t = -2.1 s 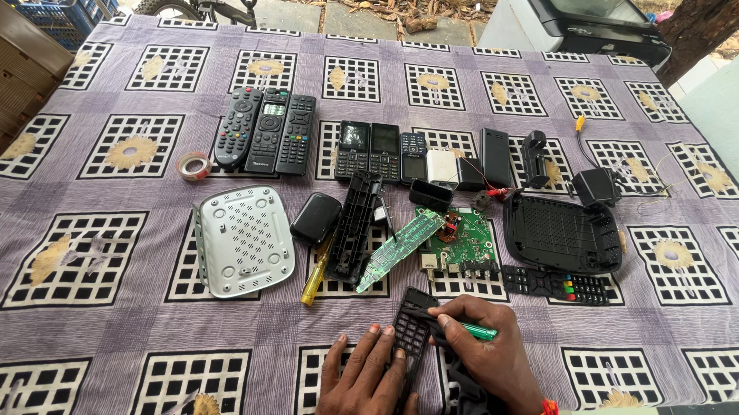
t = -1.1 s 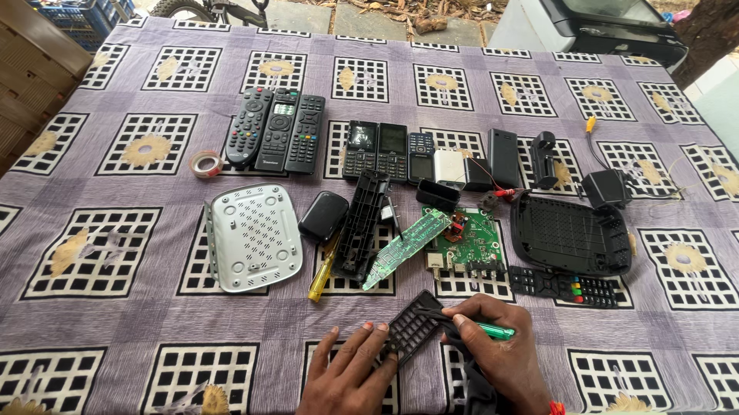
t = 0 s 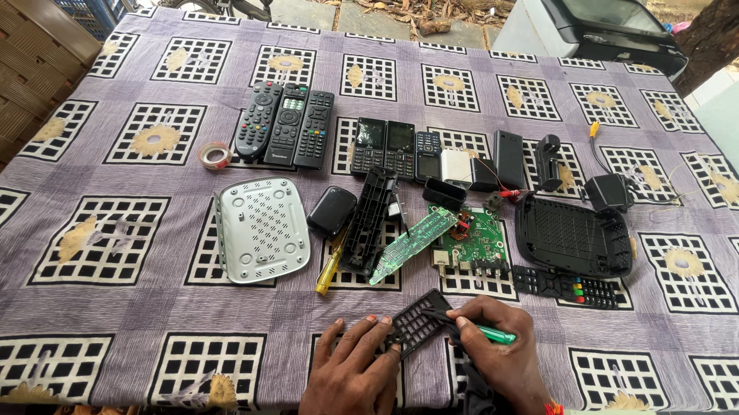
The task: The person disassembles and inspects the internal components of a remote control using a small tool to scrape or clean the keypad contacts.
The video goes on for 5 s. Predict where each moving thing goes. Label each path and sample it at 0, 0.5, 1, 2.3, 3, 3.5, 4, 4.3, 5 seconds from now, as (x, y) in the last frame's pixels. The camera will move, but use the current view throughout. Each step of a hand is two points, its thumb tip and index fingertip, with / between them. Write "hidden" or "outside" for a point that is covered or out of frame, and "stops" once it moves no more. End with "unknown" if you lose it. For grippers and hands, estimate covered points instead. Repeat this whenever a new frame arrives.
green screwdriver wrapped in black cloth: (477, 329) (475, 330) (485, 328) (447, 382) (471, 355) (482, 364) (477, 381) (507, 338) (474, 351)
left hand: (390, 363)/(392, 357) (389, 364)/(391, 359) (387, 365)/(390, 357) (387, 371)/(390, 356) (387, 367)/(391, 356) (408, 362)/(400, 339) (406, 371)/(397, 373) (375, 346)/(371, 356) (394, 364)/(372, 318)
right hand: (462, 322)/(454, 317) (461, 324)/(452, 319) (471, 320)/(457, 316) (431, 367)/(427, 340) (458, 346)/(452, 333) (474, 366)/(462, 350) (472, 393)/(459, 378) (497, 329)/(484, 319) (460, 344)/(448, 330)

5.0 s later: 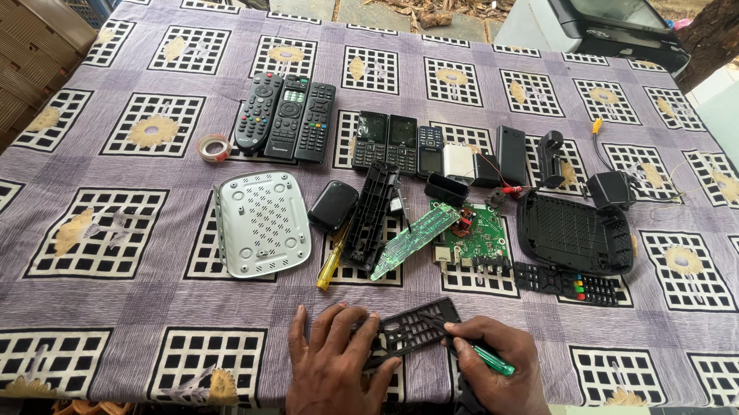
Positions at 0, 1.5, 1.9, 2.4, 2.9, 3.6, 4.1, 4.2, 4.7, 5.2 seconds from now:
black remote front shell with button holes: (404, 331) (406, 334) (404, 326) (395, 323) (394, 330) (395, 339) (436, 335) (438, 334) (469, 324) (448, 321)
green screwdriver wrapped in black cloth: (476, 352) (465, 346) (476, 350) (493, 348) (513, 341) (518, 342) (513, 343) (514, 341) (548, 359) (503, 363)
left hand: (396, 364)/(373, 317) (394, 362)/(374, 317) (391, 358)/(369, 313) (389, 354)/(363, 309) (398, 368)/(360, 319) (398, 384)/(356, 327) (423, 356)/(395, 322) (425, 349)/(425, 311) (452, 348)/(465, 301) (418, 371)/(396, 307)
right hand: (462, 345)/(450, 330) (456, 348)/(443, 335) (467, 349)/(456, 339) (484, 343)/(471, 332) (511, 337)/(497, 327) (516, 335)/(504, 320) (511, 332)/(502, 324) (512, 333)/(503, 325) (567, 365)/(552, 350) (498, 354)/(489, 340)

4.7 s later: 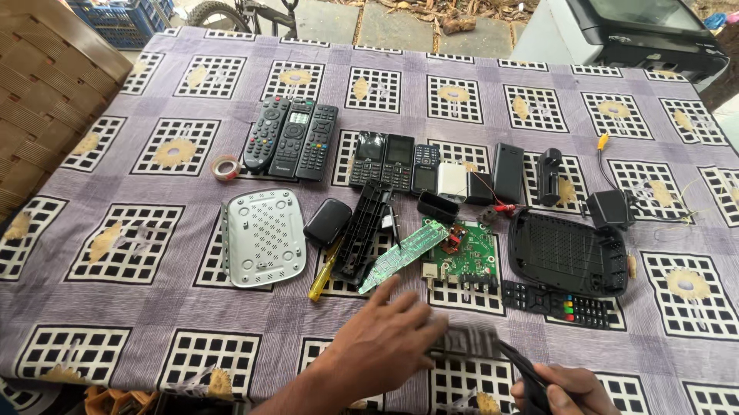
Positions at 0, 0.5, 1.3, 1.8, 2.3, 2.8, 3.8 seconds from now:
black remote front shell with button holes: (448, 340) (423, 337) (435, 337) (436, 338) (438, 335) (440, 325) (441, 327)
green screwdriver wrapped in black cloth: (537, 379) (484, 381) (467, 368) (475, 396) (458, 384) (472, 365) (473, 353)
left hand: (427, 363)/(444, 318) (389, 384)/(373, 321) (401, 388)/(380, 339) (399, 388)/(384, 335) (399, 381)/(381, 335) (403, 371)/(383, 336) (408, 378)/(384, 343)
right hand: (556, 387)/(541, 370) (479, 371)/(472, 357) (459, 361)/(450, 346) (469, 393)/(461, 380) (452, 381)/(443, 368) (463, 351)/(459, 344) (461, 339)/(457, 330)

